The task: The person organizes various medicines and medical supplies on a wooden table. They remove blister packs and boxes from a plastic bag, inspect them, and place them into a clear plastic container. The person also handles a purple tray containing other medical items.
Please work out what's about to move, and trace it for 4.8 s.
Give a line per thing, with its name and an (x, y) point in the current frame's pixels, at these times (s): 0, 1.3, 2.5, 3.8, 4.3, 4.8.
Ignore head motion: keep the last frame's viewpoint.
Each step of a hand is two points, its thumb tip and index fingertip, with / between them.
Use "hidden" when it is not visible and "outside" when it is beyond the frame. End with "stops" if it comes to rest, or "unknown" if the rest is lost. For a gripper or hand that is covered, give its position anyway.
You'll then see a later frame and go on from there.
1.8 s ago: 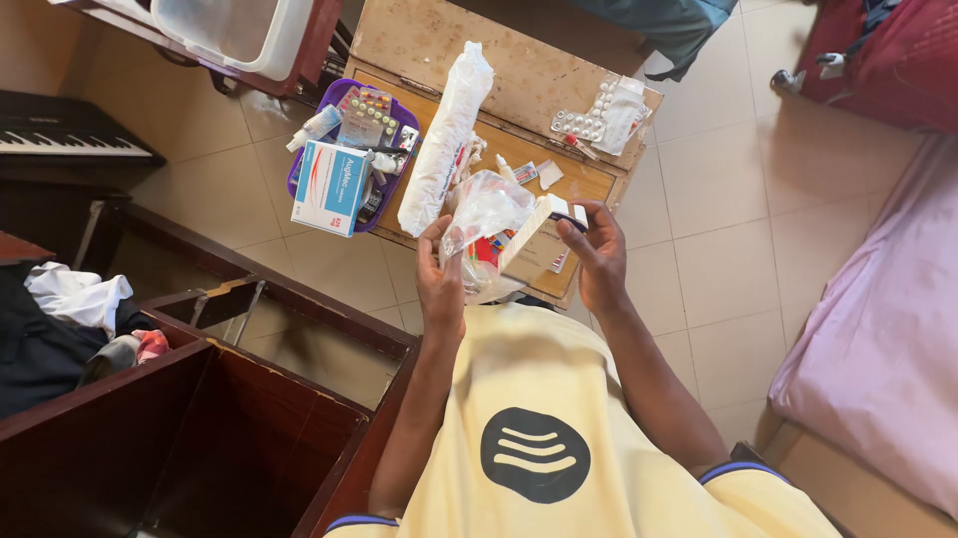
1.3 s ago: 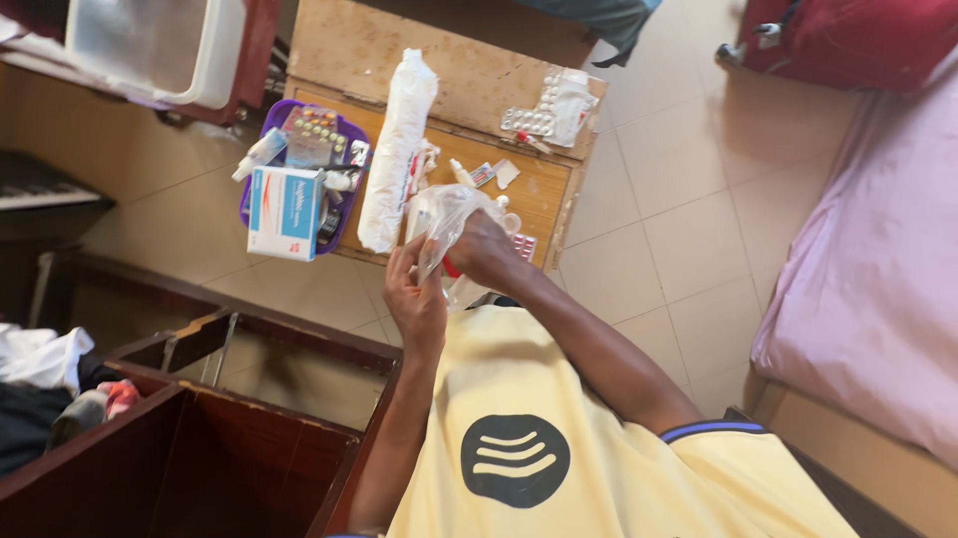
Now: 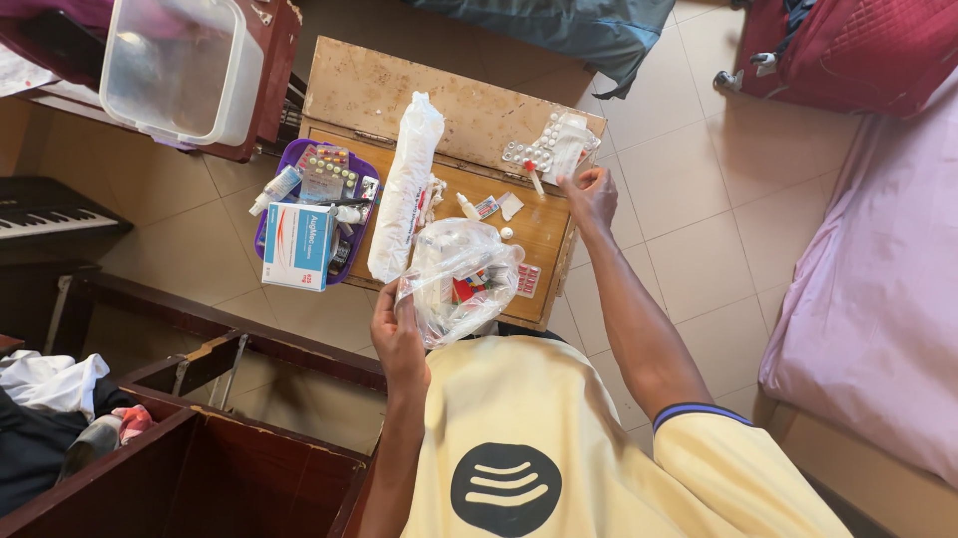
flat white sachet: (569, 151) (568, 218) (559, 216) hidden hidden hidden
long sealed syringe packet: hidden (537, 225) (537, 225) (537, 225) (537, 225) (562, 227)
right hand: (559, 178)/(579, 181) (566, 239)/(561, 238) (582, 235)/(565, 245) (475, 293)/(491, 295) (537, 239)/(537, 238) (572, 230)/(583, 230)

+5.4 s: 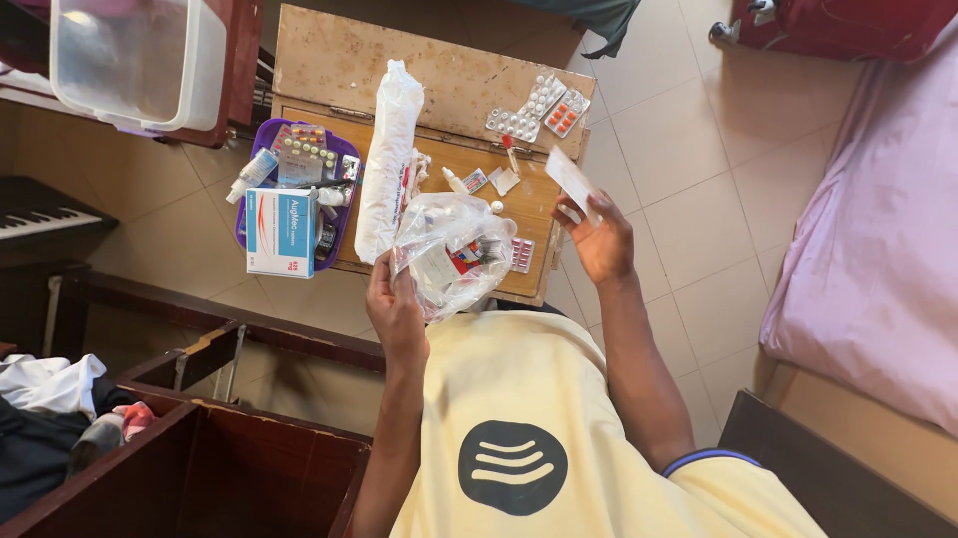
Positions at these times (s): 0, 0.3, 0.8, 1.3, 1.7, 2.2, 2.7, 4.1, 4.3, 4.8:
clear plastic bag: (452, 251) (456, 249) (449, 247) (451, 249) (448, 245) (446, 233) (454, 245) (457, 237) (457, 239) (438, 236)
long sealed syringe packet: (573, 184) (563, 193) (521, 234) (523, 260) (456, 278) hidden hidden hidden hidden hidden
blister pack of orange tablets: (564, 114) (564, 114) (564, 114) (564, 114) (564, 114) (564, 114) (560, 107) (535, 189) (518, 202) (471, 249)
left hand: (401, 259)/(408, 249) (407, 257)/(413, 245) (408, 257)/(413, 248) (411, 256)/(410, 244) (416, 259)/(414, 245) (410, 257)/(417, 245) (408, 257)/(409, 244) (414, 249)/(415, 240) (418, 252)/(415, 236) (390, 259)/(385, 238)
right hand: (596, 199)/(580, 190) (578, 213)/(566, 209) (539, 230)/(550, 231) (541, 236)/(553, 235) (473, 275)/(484, 268) (431, 292)/(424, 271) (566, 109)/(589, 79) (560, 228)/(556, 203) (547, 242)/(540, 212) (512, 260)/(500, 240)

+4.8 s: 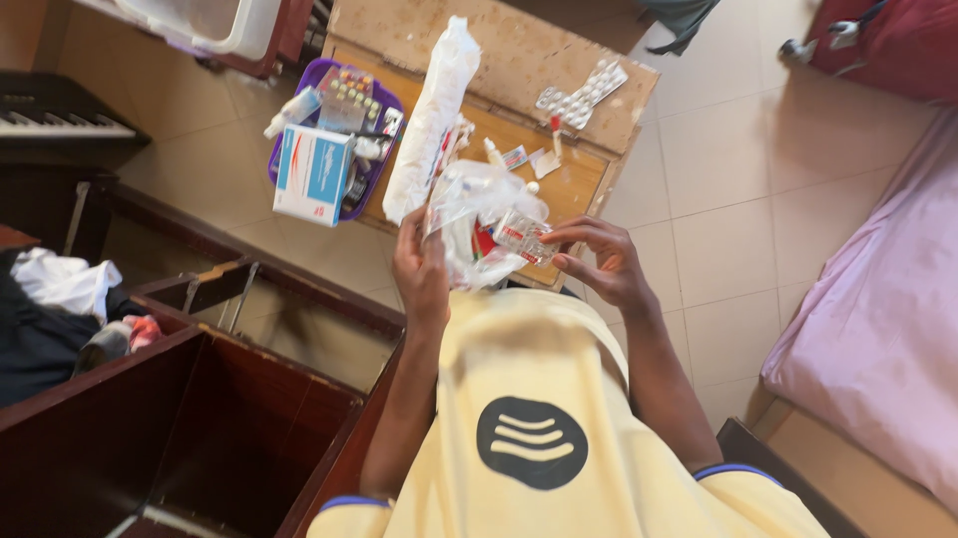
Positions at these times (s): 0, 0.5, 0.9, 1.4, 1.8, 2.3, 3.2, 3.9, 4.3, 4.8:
clear plastic bag: (486, 220) (479, 232) (483, 232) (496, 219) (495, 234) (493, 229) (502, 231) (498, 231) stops
blister pack of round white tablets: (576, 109) (576, 109) (576, 109) (576, 109) (576, 109) (609, 100) (581, 208) (556, 215) (526, 232) (496, 231)
left hand: (437, 231)/(436, 210) (437, 236)/(439, 217) (427, 231)/(432, 221) (439, 233)/(445, 222) (437, 245)/(442, 234) (443, 249)/(445, 233) (457, 229)/(464, 220) (449, 232)/(460, 225) (447, 228)/(451, 216) (451, 230)/(454, 217)
right hand: (554, 260)/(547, 238) (542, 223)/(556, 229) (552, 238)/(559, 243) (477, 261)/(474, 234) (605, 116)/(638, 77) (638, 115)/(643, 118) (593, 240)/(587, 221) (555, 241)/(574, 229) (538, 244)/(548, 233) (556, 195)/(551, 188)

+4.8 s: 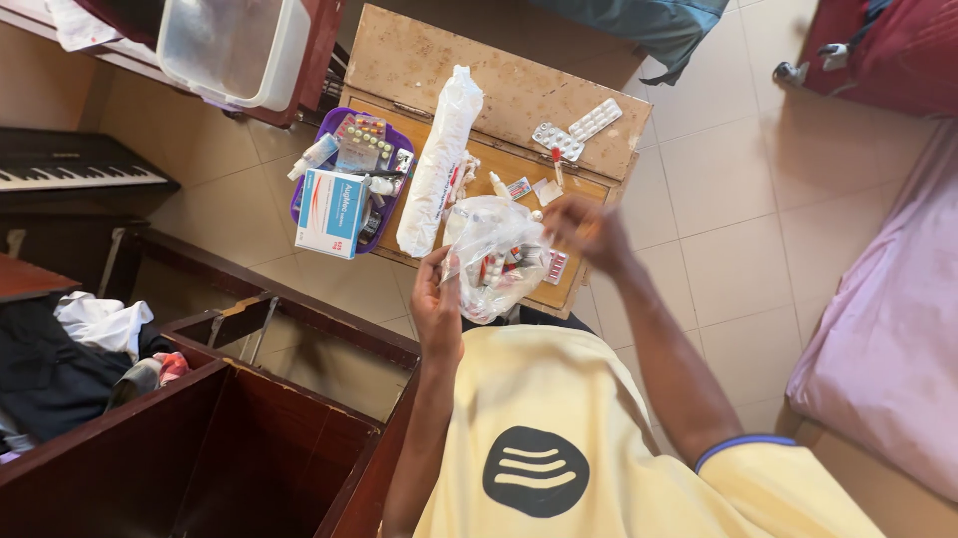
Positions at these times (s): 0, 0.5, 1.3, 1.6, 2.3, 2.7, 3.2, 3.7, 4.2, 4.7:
blister pack of oblong white tablets: (596, 120) (612, 111) (569, 230) (560, 251) (560, 276) (559, 273) (538, 268) (552, 289) (550, 276) (545, 264)
left hand: (453, 262)/(455, 248) (444, 282)/(440, 268) (460, 258)/(460, 247) (463, 257)/(464, 246) (457, 259)/(458, 247) (454, 265)/(453, 251) (512, 281)/(504, 251) (520, 293)/(518, 272) (528, 279)/(527, 279) (513, 264)/(518, 291)
right hand: (553, 218)/(547, 211) (613, 113)/(635, 97) (585, 280)/(577, 246) (585, 288)/(570, 268) (595, 272)/(582, 263) (597, 269)/(585, 258) (553, 284)/(547, 266) (580, 291)/(570, 267) (588, 272)/(577, 276) (589, 266)/(573, 293)

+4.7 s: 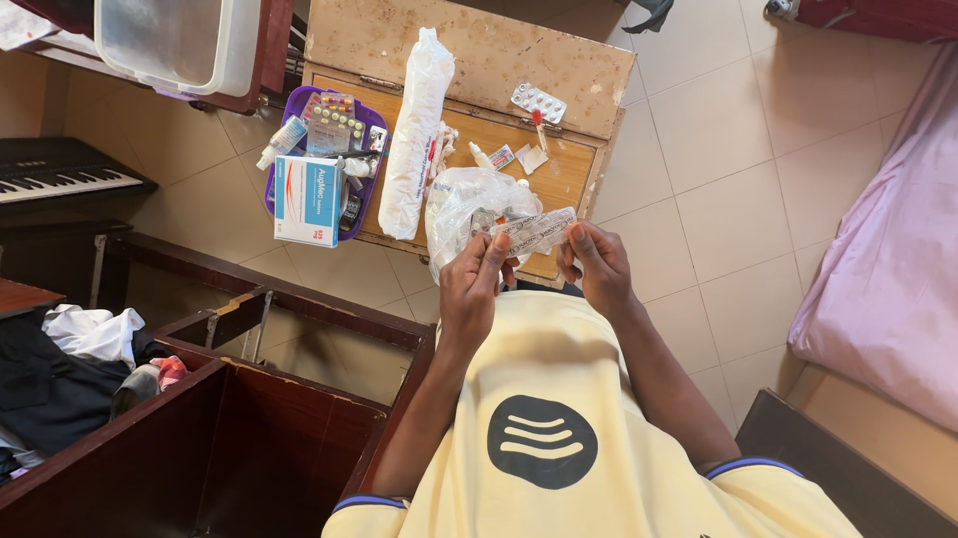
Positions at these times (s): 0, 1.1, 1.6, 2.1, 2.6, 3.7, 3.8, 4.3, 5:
blister pack of oblong white tablets: (534, 232) (528, 234) (536, 237) (537, 234) (538, 235) (565, 277) (565, 281) (547, 305) (579, 340)
left hand: (501, 236)/(511, 263) (489, 235)/(501, 259) (498, 239)/(493, 265) (482, 249)/(498, 264) (508, 252)/(502, 260) (511, 293)/(508, 296) (514, 300)/(512, 303) (497, 312)/(478, 274) (560, 403)/(558, 407)
right hand: (582, 228)/(568, 257) (583, 230)/(550, 247) (572, 233)/(552, 241) (575, 223)/(556, 236) (575, 225)/(559, 240) (603, 294)/(611, 256) (605, 299)/(622, 259) (596, 295)/(596, 308) (568, 294)/(582, 285)

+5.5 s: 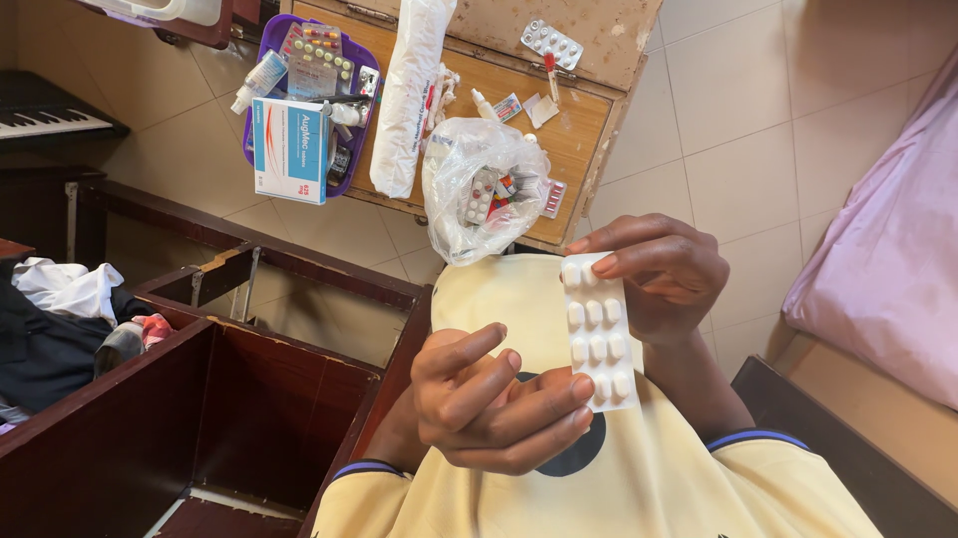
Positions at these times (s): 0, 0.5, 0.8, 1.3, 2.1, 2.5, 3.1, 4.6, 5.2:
clear plastic bag: (484, 188) (484, 188) (484, 188) (484, 188) (482, 178) (483, 169) (476, 163) (480, 188) (475, 186)
blister pack of oblong white tablets: (599, 332) (590, 342) (590, 344) (585, 341) (488, 205) hidden hidden hidden hidden
silver blister pack of small tablets: (551, 43) (551, 43) (551, 43) (551, 43) (551, 43) (548, 30) (511, 196) (515, 194) (467, 216)
left hand: (578, 363)/(587, 403) (572, 373)/(580, 412) (569, 375)/(589, 416) (556, 404)/(543, 415) (436, 203)/(432, 186) (437, 213)/(428, 186) (445, 188)/(433, 166) (431, 199)/(433, 183) (424, 200)/(420, 181)
right hand: (581, 277)/(605, 264) (559, 294)/(581, 273) (560, 301)/(578, 274) (569, 282)/(579, 262) (503, 210)/(489, 201) (554, 62)/(576, 42) (541, 218)/(541, 217) (539, 232)/(543, 237) (512, 228)/(506, 223)

